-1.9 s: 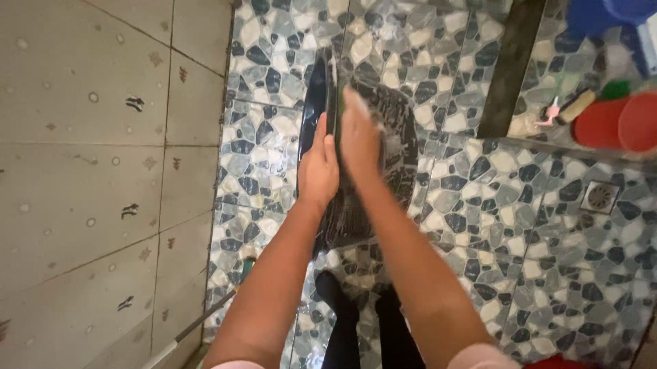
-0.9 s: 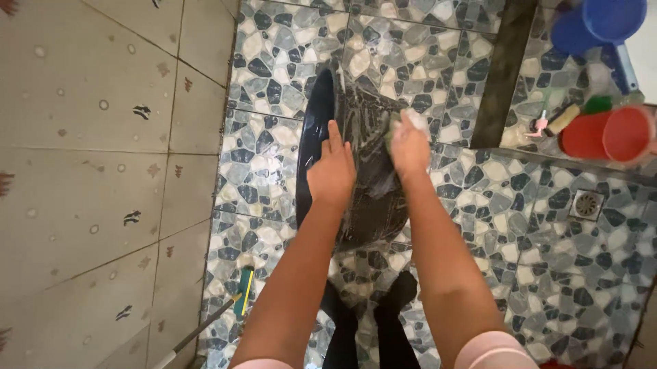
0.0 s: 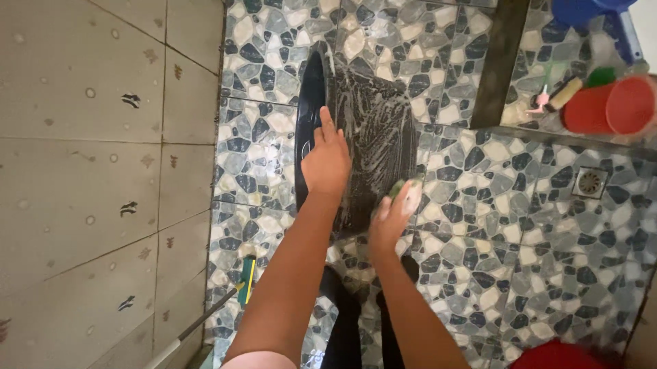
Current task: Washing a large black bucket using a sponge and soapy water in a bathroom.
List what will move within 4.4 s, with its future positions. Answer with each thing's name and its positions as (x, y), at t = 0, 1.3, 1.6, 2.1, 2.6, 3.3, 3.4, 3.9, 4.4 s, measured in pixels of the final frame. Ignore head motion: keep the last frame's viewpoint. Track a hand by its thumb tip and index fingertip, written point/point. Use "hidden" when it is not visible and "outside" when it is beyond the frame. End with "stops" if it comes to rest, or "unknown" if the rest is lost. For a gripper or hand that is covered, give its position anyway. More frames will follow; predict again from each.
large black plastic bucket: (355, 144) (359, 103) (358, 116) (350, 121) (356, 121) (347, 127) (344, 127) (344, 126) (344, 135)
green scrubbing sponge: (404, 193) (377, 130) (364, 59) (407, 96) (348, 69) (399, 97) (395, 108) (383, 93) hidden
left hand: (341, 132)/(320, 108) (357, 59)/(327, 36) (355, 104)/(340, 76) (340, 118)/(324, 90) (333, 126)/(326, 99) (341, 130)/(320, 101) (338, 131)/(319, 100) (341, 150)/(323, 119) (340, 183)/(323, 154)
right hand: (387, 199)/(409, 182) (371, 147)/(373, 117) (368, 72)/(365, 51) (412, 98)/(411, 85) (353, 68)/(345, 49) (400, 87)/(407, 72) (396, 108)/(400, 86) (385, 87)/(386, 72) (345, 88)/(344, 69)

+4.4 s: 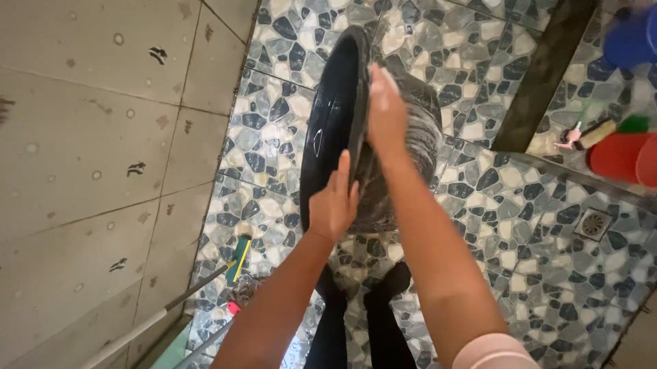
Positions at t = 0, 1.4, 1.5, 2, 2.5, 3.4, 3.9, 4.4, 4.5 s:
large black plastic bucket: (368, 135) (351, 114) (350, 116) (335, 124) (337, 134) (344, 137) (360, 176) (355, 151) (354, 127)
green scrubbing sponge: hidden (378, 62) (373, 73) (395, 101) (408, 128) (427, 89) (415, 109) (436, 100) (435, 84)
left hand: (356, 185)/(343, 152) (294, 146)/(294, 149) (289, 151)/(272, 145) (254, 145)/(233, 121) (255, 159)/(236, 135) (268, 168)/(254, 145) (312, 116)/(294, 98) (297, 146)/(285, 121) (297, 150)/(279, 127)
right hand: (376, 86)/(377, 66) (378, 76)/(379, 51) (373, 81)/(376, 60) (403, 96)/(396, 83) (405, 136)/(410, 122) (431, 100)/(425, 93) (410, 145)/(416, 119) (427, 111)/(438, 88) (426, 110)/(440, 80)

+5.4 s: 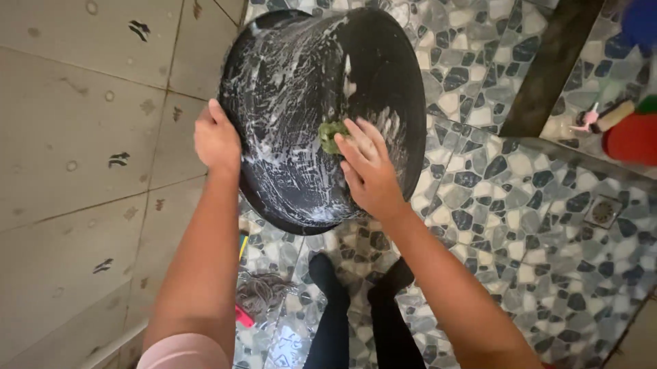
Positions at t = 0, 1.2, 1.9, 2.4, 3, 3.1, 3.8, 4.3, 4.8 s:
large black plastic bucket: (322, 119) (332, 126) (335, 127) (334, 123) (334, 126) (339, 130) (332, 143) (334, 149) (333, 155)
green scrubbing sponge: (334, 137) (373, 50) (435, 121) (423, 122) (422, 98) (403, 95) (308, 108) (280, 89) (415, 87)
left hand: (216, 102)/(194, 98) (237, 130)/(235, 135) (231, 133)/(229, 143) (232, 137)/(231, 149) (232, 138)/(233, 150) (235, 140)/(233, 146) (231, 148)/(222, 160) (233, 175)/(232, 190) (235, 190)/(233, 197)
right hand: (344, 161)/(335, 138) (388, 68)/(388, 42) (428, 132)/(437, 114) (423, 141)/(427, 123) (419, 113)/(426, 98) (391, 119)/(400, 95) (309, 124)/(299, 108) (306, 115)/(283, 91) (401, 113)/(401, 88)

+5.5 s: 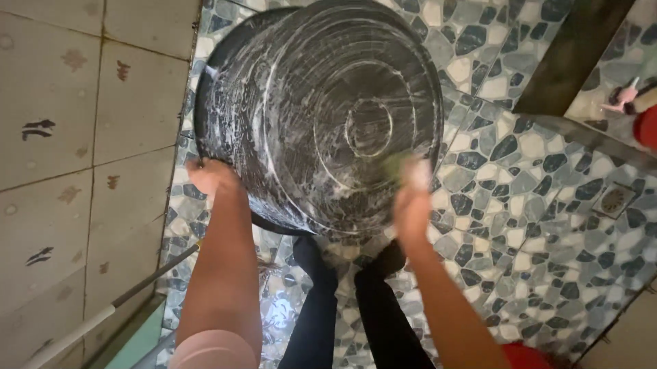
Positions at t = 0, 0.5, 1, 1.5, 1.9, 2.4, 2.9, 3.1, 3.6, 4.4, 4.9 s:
large black plastic bucket: (320, 118) (321, 122) (313, 119) (392, 118) (372, 102) (375, 119) (388, 132) (382, 140) (366, 100) (387, 115) (387, 115)
green scrubbing sponge: (400, 168) (276, 92) (431, 156) (469, 157) (452, 151) (518, 143) (495, 128) (470, 180) (436, 184) (395, 198) (440, 232)
left hand: (199, 162)/(200, 158) (200, 156)/(197, 155) (193, 156)/(190, 155) (284, 113)/(276, 100) (347, 150)/(342, 129) (374, 180)/(375, 159) (378, 205)/(389, 188) (340, 230)/(357, 210) (285, 190)/(289, 146) (385, 204)/(375, 182) (437, 204)/(444, 210)
right hand: (408, 187)/(415, 166) (317, 116)/(280, 93) (435, 158)/(435, 156) (445, 178)/(472, 149) (452, 150)/(457, 136) (539, 149)/(554, 123) (501, 128)/(515, 107) (478, 178)/(491, 153) (442, 180)/(451, 166) (432, 195)/(422, 184) (611, 237)/(606, 225)

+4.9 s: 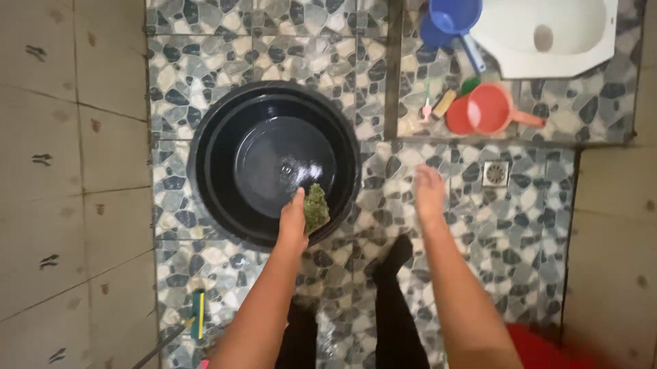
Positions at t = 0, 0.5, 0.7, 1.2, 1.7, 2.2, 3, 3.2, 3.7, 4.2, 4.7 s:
green scrubbing sponge: (315, 208) (392, 162) (397, 149) (395, 135) (408, 157) (597, 282) (622, 357) (605, 350) (537, 272) (344, 114) (276, 62)
blue plastic water dipper: (452, 16) (452, 16) (452, 16) (428, 41) (480, 39) outside outside (599, 348) outside (478, 200) (331, 27)
left hand: (301, 190)/(313, 195) (381, 153)/(381, 144) (387, 140)/(387, 135) (385, 127)/(386, 122) (395, 145)/(399, 139) (600, 262)/(594, 261) (645, 361)/(623, 332) (624, 350)/(608, 328) (541, 252)/(536, 249) (358, 119)/(345, 116) (301, 62)/(290, 58)
right hand: (420, 172)/(418, 167) (476, 122)/(487, 112) (478, 107)/(482, 101) (436, 65)/(447, 57) (465, 131)/(458, 123) outside outside (560, 366)/(559, 361) outside (490, 321)/(502, 265) (390, 149)/(376, 124)

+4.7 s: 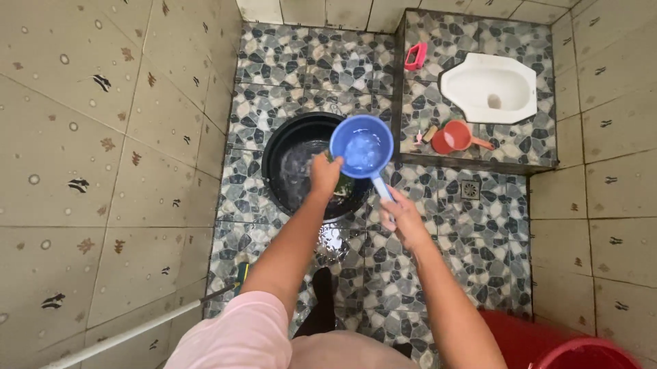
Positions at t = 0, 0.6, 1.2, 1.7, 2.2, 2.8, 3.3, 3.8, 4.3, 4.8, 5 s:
green scrubbing sponge: (331, 157) (338, 116) (321, 155) (354, 174) (370, 147) (443, 169) (472, 195) (472, 238) (550, 307) (547, 314) (541, 318)
blue plastic water dipper: (361, 147) (345, 113) (346, 119) (351, 127) (382, 96) (437, 121) (460, 148) (565, 247) outside (588, 367) (613, 355)
left hand: (343, 158)/(337, 156) (343, 133)/(345, 119) (307, 135)/(314, 140) (346, 155)/(353, 147) (371, 138)/(370, 143) (438, 165)/(451, 154) (484, 191)/(476, 187) (478, 223)/(473, 226) (560, 293)/(550, 294) (556, 299)/(553, 303) (548, 306)/(548, 306)
right hand: (386, 199)/(379, 188) (357, 146)/(358, 144) (357, 139)/(353, 138) (367, 137)/(360, 134) (387, 124)/(388, 121) (422, 154)/(418, 149) (469, 173)/(461, 173) (534, 264)/(572, 266) outside outside (583, 364)/(570, 356)

